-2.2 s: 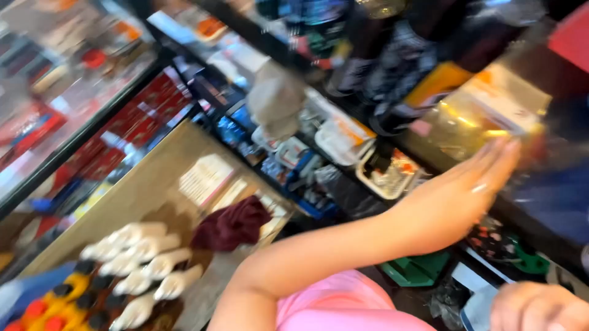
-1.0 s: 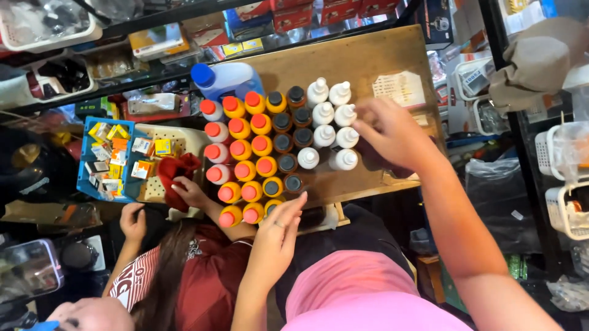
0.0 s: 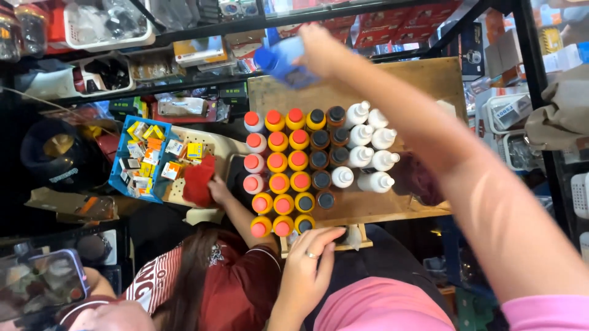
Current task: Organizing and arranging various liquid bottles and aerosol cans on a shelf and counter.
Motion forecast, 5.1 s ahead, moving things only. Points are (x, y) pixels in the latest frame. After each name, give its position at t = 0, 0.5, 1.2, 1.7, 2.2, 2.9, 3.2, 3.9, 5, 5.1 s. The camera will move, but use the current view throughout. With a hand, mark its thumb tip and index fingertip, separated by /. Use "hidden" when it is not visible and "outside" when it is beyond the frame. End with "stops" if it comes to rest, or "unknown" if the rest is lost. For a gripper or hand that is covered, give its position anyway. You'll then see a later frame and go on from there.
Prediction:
blue plastic jug: (290, 61) (531, 108) outside outside outside outside outside outside stops
left hand: (334, 248)/(341, 231) (547, 260)/(493, 159) outside outside outside outside outside outside outside/(373, 305) outside/(362, 306)
right hand: (296, 62)/(301, 37) (558, 88)/outside outside outside outside outside outside outside (410, 319)/(404, 297) (377, 291)/(380, 261)

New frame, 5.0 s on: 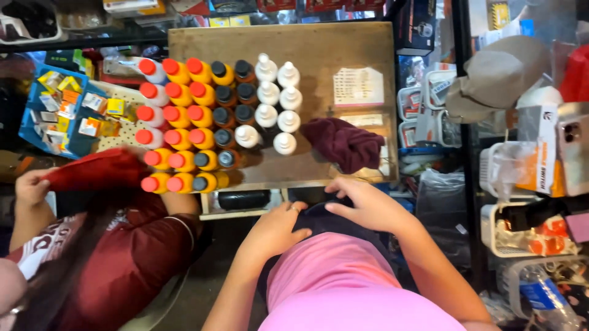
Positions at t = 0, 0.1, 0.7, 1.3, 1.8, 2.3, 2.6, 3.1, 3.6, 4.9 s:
white spray bottle: (284, 143) (284, 143) (341, 174) outside outside outside outside outside stops
white spray bottle: (247, 137) (247, 137) (247, 137) (247, 137) (247, 137) (247, 137) (247, 137) (247, 137) (247, 137) (390, 208)
left hand: (308, 231)/(305, 207) (300, 235)/(296, 211) (302, 195)/(309, 160) outside outside outside outside outside (418, 256)/(435, 212) (367, 238)/(387, 192)
right hand: (331, 207)/(329, 191) (306, 189)/(311, 163) (334, 182)/(341, 163) outside outside outside outside outside (408, 204)/(413, 199) (437, 214)/(433, 204)

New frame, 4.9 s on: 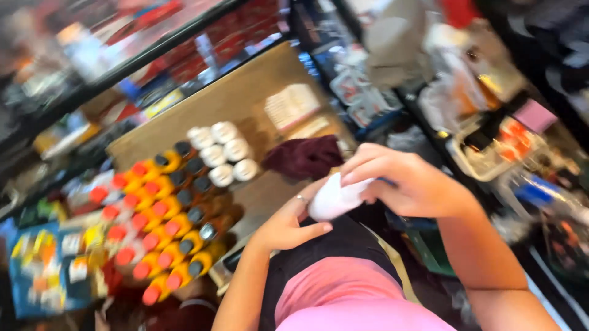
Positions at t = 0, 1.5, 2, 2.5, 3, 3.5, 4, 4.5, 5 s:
white spray bottle: (339, 196) outside outside stops
white spray bottle: (221, 175) hidden hidden hidden (229, 189) (232, 202) (323, 204) outside outside
left hand: (332, 232)/(333, 183) outside outside (342, 206)/(341, 194) (237, 187)/(221, 167) (253, 199)/(240, 191) (339, 238)/(270, 169) outside outside
right hand: (359, 186)/(345, 180) outside outside (467, 258)/(488, 247) (342, 259)/(338, 244) (307, 222)/(306, 211) (330, 241)/(335, 204) outside outside

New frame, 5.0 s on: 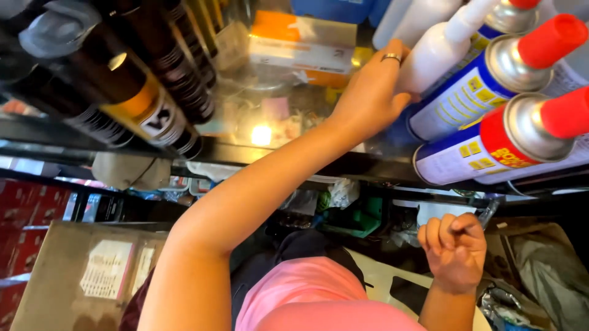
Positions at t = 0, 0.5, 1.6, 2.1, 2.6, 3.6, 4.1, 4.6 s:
white spray bottle: (437, 53) (440, 54) hidden hidden hidden (462, 56) stops
white spray bottle: outside outside outside outside (244, 266) (471, 93) hidden hidden
left hand: (412, 98)/(407, 60) (422, 98)/(416, 56) outside outside (232, 303)/(226, 274) (454, 139)/(430, 85) (218, 278)/(206, 275) outside
right hand: (461, 251)/(456, 227) (465, 245)/(457, 217) outside/(153, 321) outside/(129, 320) (241, 283)/(217, 232) (563, 269)/(586, 230) (307, 271)/(286, 260) outside

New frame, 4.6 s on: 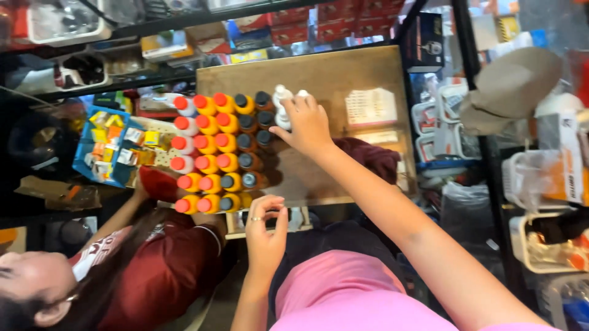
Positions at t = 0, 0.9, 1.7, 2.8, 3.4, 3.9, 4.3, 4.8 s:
white spray bottle: hidden (326, 167) outside outside outside outside outside outside
white spray bottle: (284, 119) (317, 170) hidden outside outside outside outside (578, 311)
left hand: (285, 209)/(283, 203) (324, 206)/(320, 147) outside outside outside outside outside (484, 305)/(505, 265)
right hand: (275, 132)/(282, 103) (315, 160)/(330, 164) outside outside outside outside outside (479, 287)/(522, 266)

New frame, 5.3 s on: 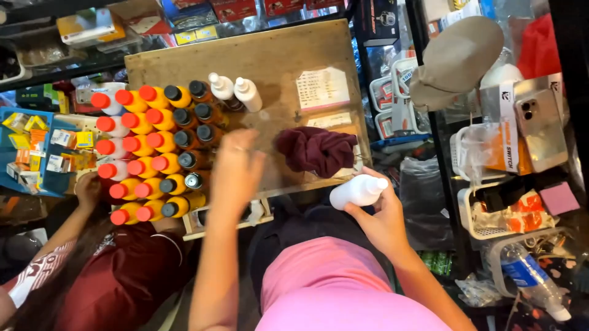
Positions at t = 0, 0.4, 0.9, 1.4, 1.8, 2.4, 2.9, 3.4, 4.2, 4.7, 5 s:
white spray bottle: (357, 192) (389, 208) (439, 256) (352, 184) (308, 117) (306, 124) stops
brown bottle with black cap: (196, 180) (196, 180) (196, 180) (196, 180) (196, 180) (223, 199) (241, 195) (269, 200) (235, 191) (235, 191) hidden
red-capped bottle of red liquid: (113, 171) (113, 171) (113, 171) (113, 171) (113, 171) (113, 171) (113, 171) (113, 171) (137, 180) (109, 224) (270, 286)
left hand: (263, 155)/(258, 134) (303, 145)/(305, 122) (392, 237)/(409, 215) (304, 235)/(294, 213) (241, 238)/(234, 222) (242, 201)/(238, 186) (263, 201)/(255, 185) (282, 206)/(276, 193) (151, 172)/(133, 161) (109, 212)/(89, 215) (202, 251)/(199, 220)
right hand: (340, 207)/(363, 168) (394, 217)/(407, 181) (435, 263)/(460, 240) (345, 201)/(356, 171) (302, 126)/(317, 107) (320, 171)/(340, 150) (283, 217)/(286, 187) (282, 211)/(280, 185) (248, 192)/(262, 156) (343, 223)/(353, 200) (344, 239)/(355, 197)

